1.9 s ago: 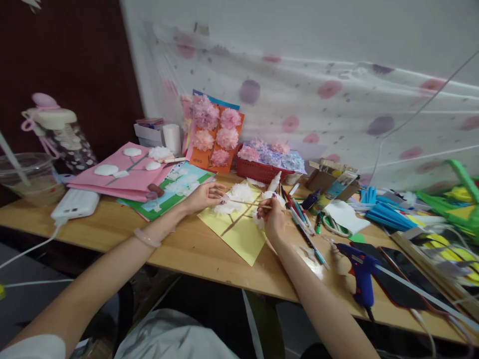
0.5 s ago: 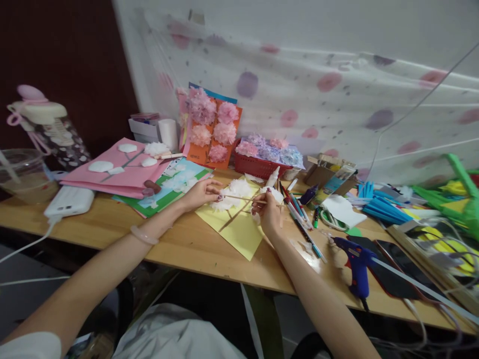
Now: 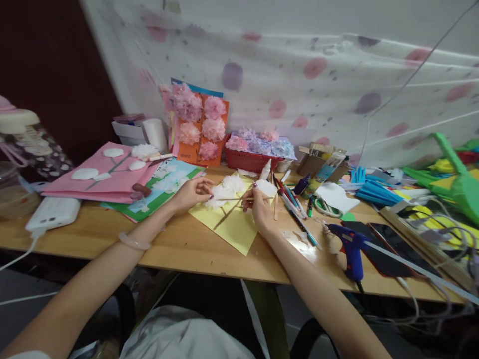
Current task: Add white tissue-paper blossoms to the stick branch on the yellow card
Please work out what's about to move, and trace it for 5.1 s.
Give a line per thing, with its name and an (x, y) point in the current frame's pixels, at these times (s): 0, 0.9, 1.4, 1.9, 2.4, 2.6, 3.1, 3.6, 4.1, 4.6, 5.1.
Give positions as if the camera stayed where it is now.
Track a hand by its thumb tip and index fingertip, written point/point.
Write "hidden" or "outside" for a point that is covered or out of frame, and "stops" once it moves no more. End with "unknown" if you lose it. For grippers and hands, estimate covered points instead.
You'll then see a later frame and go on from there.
thin wooden stick: (237, 199) (240, 205) (241, 203) (244, 197) (247, 195) (247, 195) (243, 191) (243, 190) (235, 193) stops
small white tissue piece: hidden hidden hidden hidden hidden hidden (184, 181) (184, 182) (205, 184) (190, 179) (191, 178)
left hand: (213, 198)/(213, 187) (209, 195)/(211, 184) (191, 173)/(185, 163) (178, 173)/(180, 170) (174, 188)/(181, 186) (176, 189)/(179, 189) (177, 180)/(179, 176) (184, 175)/(180, 176) (204, 186)/(205, 176) (189, 175)/(186, 177) (191, 175)/(192, 176)
right hand: (253, 186)/(245, 199) (243, 191)/(236, 208) (250, 189)/(239, 206) (262, 184)/(252, 198) (265, 185)/(258, 195) (264, 185)/(258, 196) (262, 185)/(256, 192) (260, 186)/(254, 193) (254, 185)/(245, 193) stops

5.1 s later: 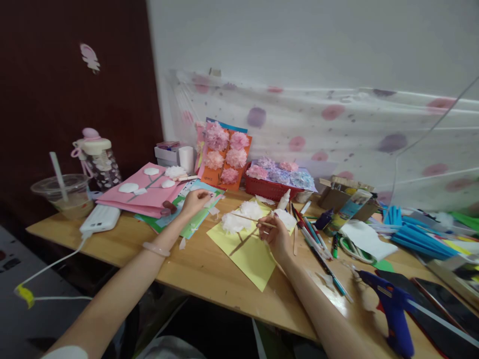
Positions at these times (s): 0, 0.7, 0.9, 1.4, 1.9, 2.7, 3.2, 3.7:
thin wooden stick: (254, 220) (252, 222) (252, 221) (257, 218) (255, 222) (254, 220) (263, 227) (264, 226)
small white tissue piece: (213, 200) (229, 216) (230, 214) (232, 212) (230, 215) (230, 213) (236, 223) (238, 225)
left hand: (213, 198)/(213, 199) (233, 216)/(233, 214) (234, 216)/(234, 214) (233, 215)/(232, 210) (233, 219)/(233, 210) (233, 218)/(232, 207) (236, 220)/(235, 218) (238, 223)/(238, 218)
right hand: (272, 215)/(262, 222) (271, 214)/(263, 224) (271, 214)/(263, 223) (276, 213)/(269, 221) (273, 214)/(265, 224) (275, 212)/(266, 223) (286, 212)/(268, 228) (287, 212)/(268, 227)

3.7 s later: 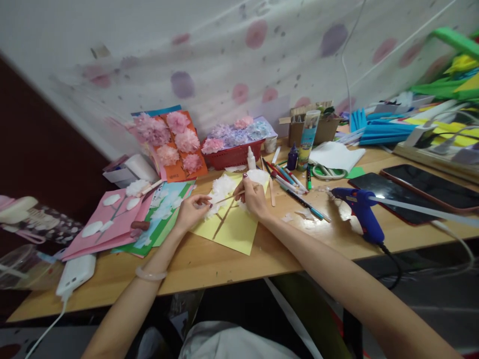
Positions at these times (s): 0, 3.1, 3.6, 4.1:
small white tissue piece: hidden (188, 195) (203, 202) (203, 203)
left hand: (211, 205)/(211, 201) (186, 195)/(186, 192) (202, 204)/(199, 192) (203, 203)/(203, 195)

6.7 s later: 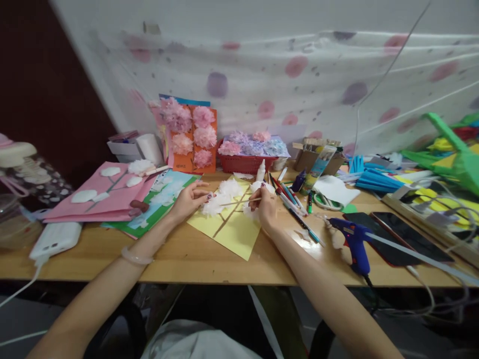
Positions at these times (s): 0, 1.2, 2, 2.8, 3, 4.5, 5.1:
small white tissue piece: hidden hidden (185, 191) (189, 189) (191, 193) (206, 200) (207, 197)
left hand: (214, 197)/(209, 187) (214, 201)/(215, 190) (183, 194)/(185, 184) (185, 186)/(183, 179) (186, 187)/(184, 179) (208, 202)/(208, 187) (207, 199)/(206, 187)
right hand: (262, 185)/(252, 200) (255, 184)/(244, 203) (268, 182)/(256, 198) (263, 184)/(255, 195) (264, 183)/(256, 195) (250, 185)/(246, 197) (255, 184)/(249, 195)

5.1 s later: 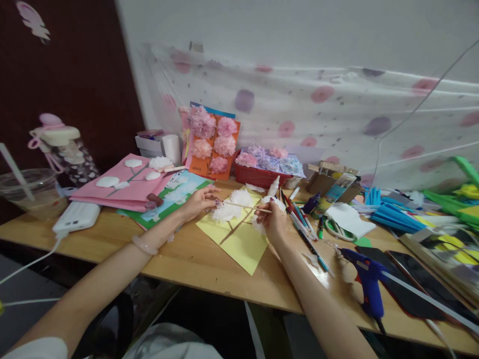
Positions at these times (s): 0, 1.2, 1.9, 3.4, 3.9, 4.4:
thin wooden stick: (247, 207) (251, 213) (256, 211) (257, 214) (253, 214) (252, 214)
small white tissue piece: (219, 202) (220, 209) (231, 211) hidden hidden hidden
left hand: (220, 205)/(220, 193) (222, 206)/(220, 193) (228, 212)/(232, 195) (202, 174)/(205, 170) (207, 207)/(213, 195) (201, 203)/(208, 192)
right hand: (268, 199)/(261, 208) (277, 199)/(266, 212) (279, 196)/(265, 211) (277, 199)/(265, 213) stops

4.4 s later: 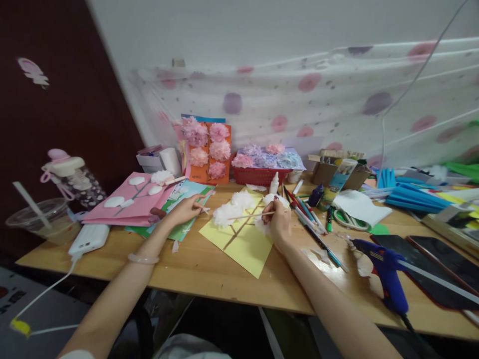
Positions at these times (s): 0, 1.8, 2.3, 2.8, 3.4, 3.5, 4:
thin wooden stick: (251, 215) (252, 215) (252, 215) (252, 205) (242, 214) stops
small white tissue piece: (206, 209) (205, 215) (205, 216) (203, 216) (216, 213) stops
left hand: (202, 211)/(208, 199) (204, 218)/(209, 196) (202, 216)/(210, 195) (203, 202)/(201, 188) (217, 208)/(213, 193) (217, 209)/(214, 193) (216, 215)/(216, 197)
right hand: (275, 199)/(266, 214) (275, 199)/(267, 213) (274, 199)/(268, 212) (273, 195)/(265, 206) (261, 197)/(256, 212) stops

